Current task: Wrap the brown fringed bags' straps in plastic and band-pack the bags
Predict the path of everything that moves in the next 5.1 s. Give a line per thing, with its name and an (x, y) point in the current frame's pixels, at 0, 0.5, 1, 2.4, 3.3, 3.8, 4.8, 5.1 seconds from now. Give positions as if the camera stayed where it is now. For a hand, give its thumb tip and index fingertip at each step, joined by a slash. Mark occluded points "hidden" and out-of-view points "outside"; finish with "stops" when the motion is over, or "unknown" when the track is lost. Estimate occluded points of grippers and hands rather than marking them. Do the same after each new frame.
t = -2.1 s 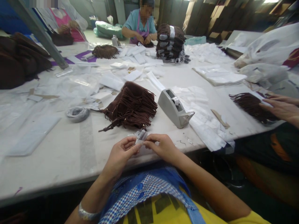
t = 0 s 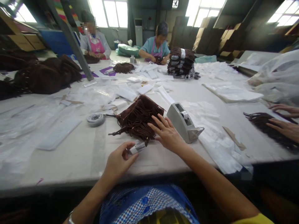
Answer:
brown fringed bag: (140, 118) (131, 115) (121, 119) (134, 132) (136, 131) (133, 132) (136, 130) (134, 127)
left hand: (137, 153)/(134, 144) (102, 120)/(105, 114) (123, 136)/(114, 127) (117, 140)/(114, 135) (136, 131)/(131, 118) (134, 155)/(144, 147) (129, 153)/(135, 149) (133, 145)/(139, 140)
right hand: (157, 137)/(149, 124) (148, 114)/(146, 109) (140, 114)/(138, 107) (155, 133)/(156, 133) (154, 137)/(155, 133) (162, 136)/(159, 133) (153, 149)/(147, 146) (151, 144)/(147, 140)

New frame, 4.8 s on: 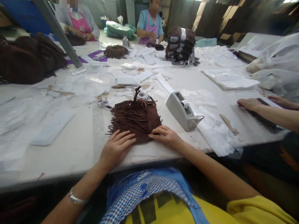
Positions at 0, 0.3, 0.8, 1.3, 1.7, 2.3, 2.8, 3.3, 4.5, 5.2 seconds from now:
brown fringed bag: (135, 121) (134, 119) (134, 119) (131, 115) (132, 116) (132, 124) (134, 130) (136, 125) (138, 124) (140, 123)
small white wrapping sheet: (143, 151) (143, 151) (143, 151) (143, 151) (143, 151) (159, 134) (149, 127) (135, 135) (132, 143) (130, 138)
left hand: (130, 144)/(136, 140) (134, 136)/(139, 131) (131, 130)/(139, 126) (132, 127)/(138, 124) (135, 138)/(141, 131) (137, 147)/(145, 144) (138, 159)/(144, 154) (131, 148)/(136, 153) (138, 118)/(138, 121) (134, 107)/(126, 100)
right hand: (154, 139)/(148, 137) (152, 134)/(148, 131) (137, 149)/(138, 133) (139, 146)/(138, 133) (143, 156)/(141, 143) (164, 118)/(160, 120) (158, 118)/(156, 120) (142, 122)/(141, 127) (142, 138)/(144, 141) (139, 132)/(142, 136)

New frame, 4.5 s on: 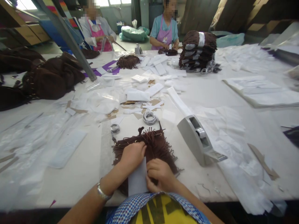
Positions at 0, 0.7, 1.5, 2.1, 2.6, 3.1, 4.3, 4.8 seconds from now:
brown fringed bag: (145, 156) (147, 160) (142, 160) (140, 159) (141, 159) (138, 155) (137, 151) (139, 152)
small white wrapping sheet: (137, 177) (136, 173) (139, 155) stops
left hand: (145, 147)/(145, 148) (141, 137)/(134, 127) (134, 139)/(136, 130) (124, 141)/(126, 137) (130, 145)/(126, 146) (122, 142)/(122, 145) (120, 138)/(120, 145) (114, 137)/(118, 135)
right hand: (148, 178)/(150, 182) (145, 173)/(148, 178) (143, 141)/(138, 140) (146, 142)/(142, 137) (147, 143)/(140, 134) (147, 140)/(140, 139) (142, 138)/(142, 136) (153, 135)/(142, 126)

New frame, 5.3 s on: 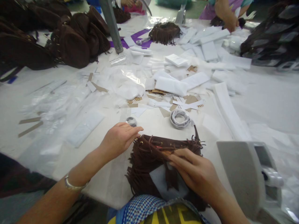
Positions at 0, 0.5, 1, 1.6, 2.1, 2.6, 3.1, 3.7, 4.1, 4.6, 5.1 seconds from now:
brown fringed bag: (161, 168) (166, 169) (166, 173) (159, 165) (163, 162) (164, 166) (167, 166) (167, 166) (164, 163) (172, 174) outside
small white wrapping sheet: (167, 182) (167, 182) (167, 182) (167, 182) (167, 182) (167, 182) (167, 182) (167, 182) (167, 182) (167, 182) (182, 189)
left hand: (139, 136)/(142, 131) (156, 138)/(154, 135) (136, 140)/(146, 138) (132, 144)/(139, 146) (133, 142)/(141, 145) (139, 145)/(140, 143) (148, 153)/(148, 150) (146, 151)/(144, 147) (146, 143)/(139, 140) (160, 155)/(170, 147) (166, 169)/(163, 158)
right hand: (176, 162)/(167, 157) (170, 169)/(166, 166) (154, 142)/(154, 140) (157, 141)/(158, 142) (161, 139)/(159, 140) (171, 134)/(171, 138) (180, 143)/(177, 144) (183, 140)/(181, 139) (184, 134)/(187, 142) (184, 166)/(181, 156) (195, 199)/(189, 191)

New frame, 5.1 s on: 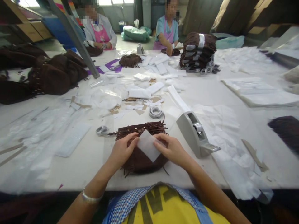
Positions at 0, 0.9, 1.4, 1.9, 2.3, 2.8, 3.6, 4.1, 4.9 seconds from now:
small white wrapping sheet: (149, 145) (143, 147) (141, 147) (140, 151) (134, 153) (131, 155) (131, 153) (132, 151) (131, 155)
left hand: (138, 137)/(139, 135) (140, 128)/(140, 132) (145, 143)/(144, 148) (134, 145)/(136, 147) (133, 149)/(132, 146) (132, 152)/(131, 149) (131, 156)/(132, 149) (133, 161)/(135, 151) (134, 154)/(131, 150)
right hand: (155, 144)/(152, 143) (146, 139)/(145, 137) (141, 138)/(142, 140) (139, 142)/(141, 143) (144, 141)/(139, 147) (133, 147)/(136, 151) (131, 151)/(136, 153) (135, 149)/(136, 153) (182, 140)/(179, 133)

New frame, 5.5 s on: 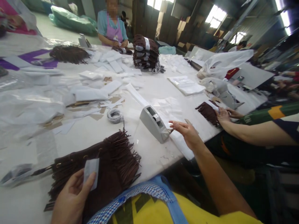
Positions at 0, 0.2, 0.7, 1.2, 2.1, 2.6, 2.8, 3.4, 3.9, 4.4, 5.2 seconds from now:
left hand: (93, 171)/(90, 167) (94, 171)/(91, 168) (95, 171)/(91, 167) (93, 175)/(92, 166) (95, 175)/(93, 166) (94, 172)/(91, 164) (94, 174)/(92, 164) (93, 171)/(91, 164) (94, 175)/(92, 166) (93, 179)/(91, 166) (96, 178)/(92, 164)
right hand: (173, 124)/(170, 126) (173, 130)/(171, 132) (162, 141)/(163, 144) (89, 166)/(85, 151) (95, 167)/(93, 145) (167, 125)/(166, 127) (168, 126)/(167, 130) (173, 134)/(172, 135) (129, 159)/(129, 162) (90, 175)/(88, 157) (87, 178)/(89, 147)

